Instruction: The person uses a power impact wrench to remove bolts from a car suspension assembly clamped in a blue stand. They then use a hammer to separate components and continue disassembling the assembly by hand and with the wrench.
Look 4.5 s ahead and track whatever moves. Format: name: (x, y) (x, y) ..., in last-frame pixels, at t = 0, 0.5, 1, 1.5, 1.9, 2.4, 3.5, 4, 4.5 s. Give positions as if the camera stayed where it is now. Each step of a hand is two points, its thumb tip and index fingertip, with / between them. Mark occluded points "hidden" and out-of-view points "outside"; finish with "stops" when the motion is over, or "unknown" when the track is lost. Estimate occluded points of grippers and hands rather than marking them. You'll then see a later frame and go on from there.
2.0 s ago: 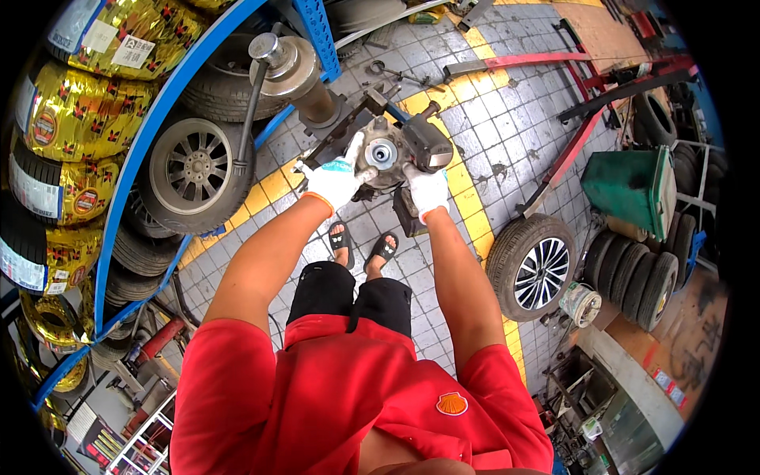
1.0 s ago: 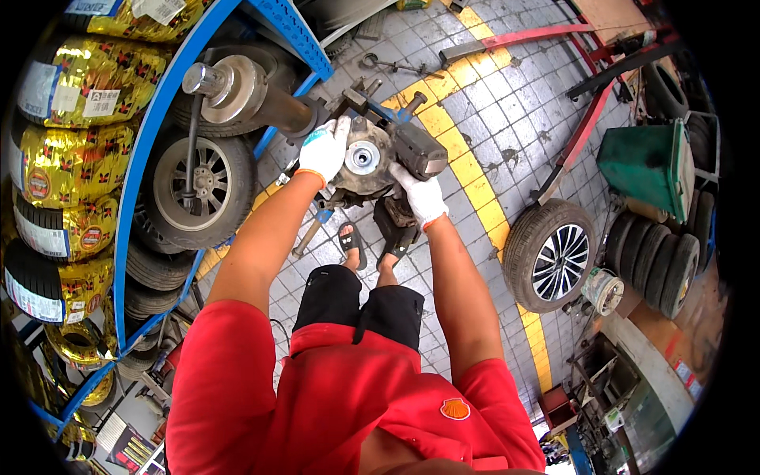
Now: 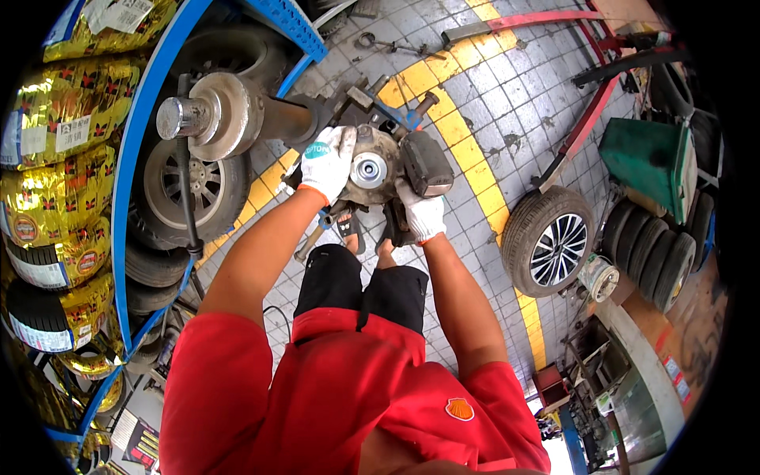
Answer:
cordless impact wrench: (424, 167) (424, 159) (505, 242) (524, 260) (548, 212) (543, 185) (591, 166) (586, 114) (535, 20)
left hand: (351, 134)/(346, 131) (352, 127)/(344, 123) (350, 122)/(340, 115) (305, 148)/(296, 156) (403, 254)/(411, 263) (320, 191)/(313, 196) (579, 214)/(553, 208) (590, 182)/(570, 185) (582, 61)/(565, 68)
right hand: (397, 184)/(406, 168) (397, 175)/(408, 159) (481, 251)/(495, 233) (517, 273)/(519, 270) (542, 232)/(541, 225) (534, 211)/(533, 191) (615, 187)/(580, 172) (618, 126)/(593, 124) (550, 6)/(531, 18)

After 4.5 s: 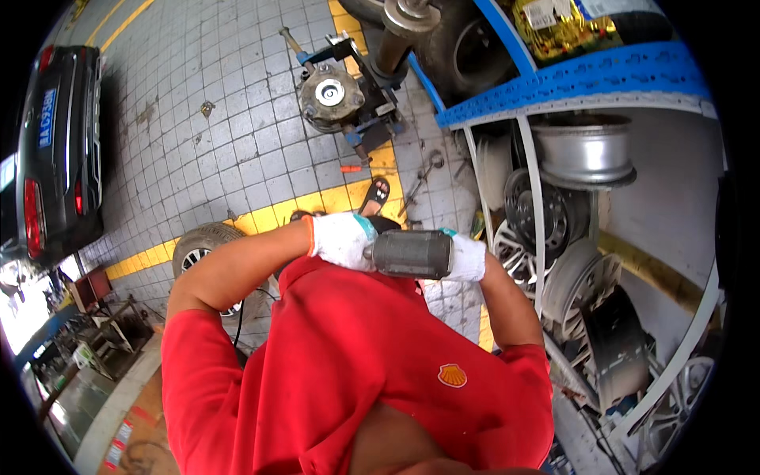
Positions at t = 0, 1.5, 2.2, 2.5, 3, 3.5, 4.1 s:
cordless impact wrench: (412, 254) (384, 120) (393, 120) stops
long silver socket: hidden (316, 110) (340, 106) stops
left hand: (374, 266)/(370, 253) (322, 117)/(307, 117) (334, 103)/(329, 111) stops
right hand: (423, 273)/(414, 252) (397, 132)/(397, 123) (395, 130)/(398, 119) (397, 131)/(399, 118) (401, 133)/(401, 123) stops

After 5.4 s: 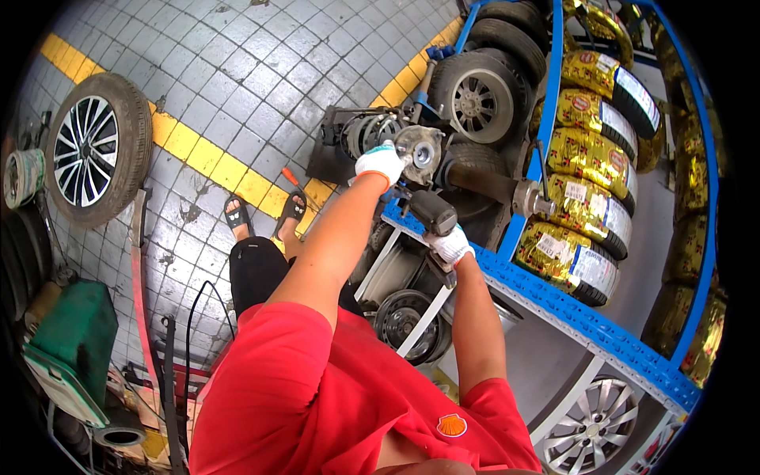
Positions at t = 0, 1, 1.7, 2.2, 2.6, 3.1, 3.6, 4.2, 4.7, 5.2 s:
cordless impact wrench: (432, 214) (441, 218) (441, 220) (442, 213) stops
long silver socket: (405, 159) (410, 162) (411, 160) (257, 255) (187, 305) (194, 295) (198, 305) stops
left hand: (409, 158)/(387, 149) (412, 158)/(392, 150) (414, 161)/(394, 154) (220, 241)/(218, 245) (187, 299)/(191, 308) (195, 291)/(197, 296) (197, 301)/(196, 306) stops
right hand: (423, 237)/(426, 221) (428, 238)/(432, 235) (423, 241)/(426, 240) (430, 233)/(432, 229) (433, 232)/(436, 228) (431, 227)/(432, 225) stops

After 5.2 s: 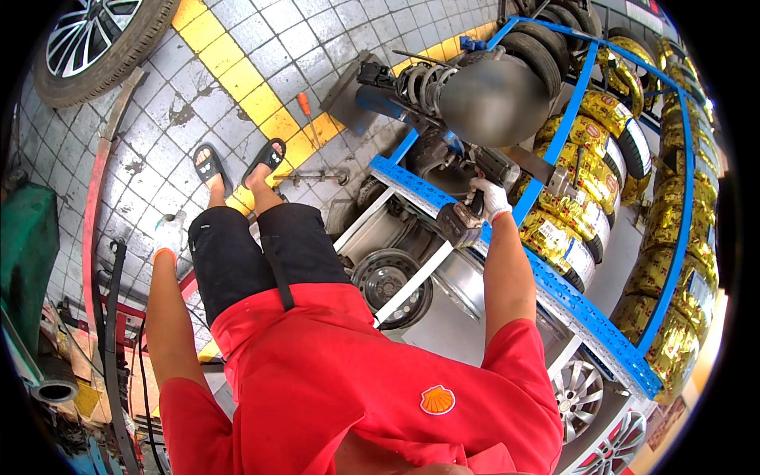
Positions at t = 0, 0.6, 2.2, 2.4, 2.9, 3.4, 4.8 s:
cordless impact wrench: (495, 169) (494, 169) (495, 169) (498, 172) (507, 175) (513, 169) (468, 147)
long silver socket: (179, 216) (180, 217) (181, 214) (180, 218) (184, 229) (184, 226) (110, 158)
left hand: (181, 212)/(177, 219) (182, 211)/(177, 218) (184, 208)/(179, 216) (181, 213)/(176, 220) (174, 229)/(172, 239) (175, 233)/(179, 243) (147, 48)/(133, 76)
right hand: (474, 180)/(473, 181) (475, 179)/(474, 180) (477, 182)/(477, 179) (480, 183)/(481, 183) (487, 185)/(488, 180) (491, 188)/(492, 185) (470, 172)/(462, 166)

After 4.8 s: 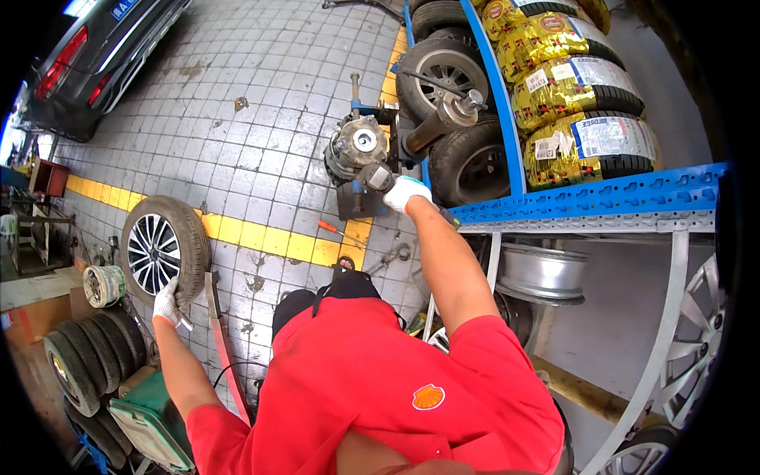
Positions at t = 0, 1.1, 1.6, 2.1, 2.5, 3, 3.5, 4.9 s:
cordless impact wrench: (376, 179) (384, 176) (424, 204) (412, 225) (400, 201) (393, 141) (399, 144) (413, 215)
long silver socket: (185, 322) (250, 451) (290, 174) (348, 125) (347, 128) (348, 130) (355, 132) hidden
left hand: (174, 277)/(176, 289) (218, 428)/(225, 437) (309, 169)/(297, 173) (362, 126)/(347, 134) (361, 130)/(346, 137) (365, 130)/(346, 139) (367, 128)/(348, 139) (365, 174)/(369, 193)
right hand: (394, 195)/(396, 193) (395, 196)/(395, 186) (412, 220)/(417, 206) (395, 236)/(401, 223) (384, 208)/(389, 200) (385, 152)/(394, 155) (384, 155)/(396, 154) (391, 226)/(404, 214)

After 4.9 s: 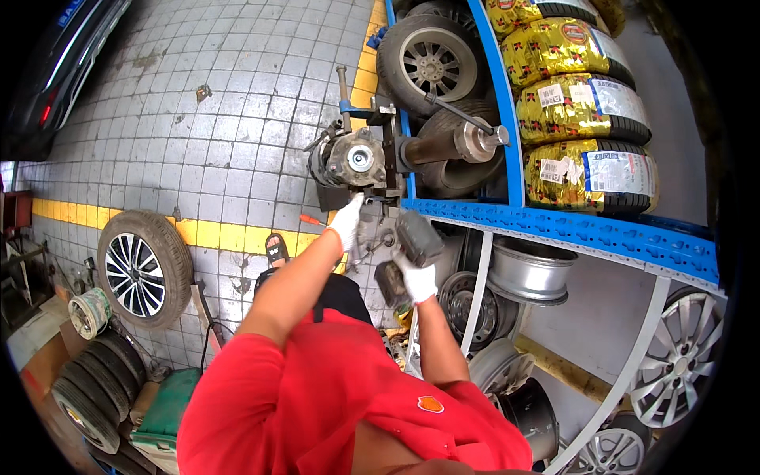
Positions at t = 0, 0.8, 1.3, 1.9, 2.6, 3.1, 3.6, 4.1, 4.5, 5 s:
cordless impact wrench: (417, 241) (422, 257) (391, 220) (281, 199) (237, 200) (239, 193) (242, 199) (227, 190) (220, 182) (201, 186)
spring compressor crank handle: (458, 113) (458, 113) (458, 113) (502, 150) (527, 176) (515, 184) (489, 173) (452, 98) (447, 113) (468, 103)
long silver socket: hidden (376, 205) (313, 183) (240, 159) (190, 166) (196, 158) (195, 165) (181, 159) (176, 151) (158, 160)
left hand: (360, 191)/(364, 210) (391, 206)/(400, 220) (370, 172)/(379, 177) (261, 155)/(274, 167) (208, 161)/(222, 174) (214, 156)/(226, 166) (212, 162)/(222, 168) (198, 156)/(214, 164) (191, 147)/(208, 159) (174, 155)/(193, 161)
right hand: (395, 255)/(406, 238) (402, 276)/(406, 264) (380, 242)/(380, 220) (291, 209)/(314, 184) (524, 162)/(522, 162) (510, 192)/(515, 188) (463, 186)/(464, 184) (429, 65)/(456, 75) (421, 105)/(447, 109) (442, 90)/(466, 94)

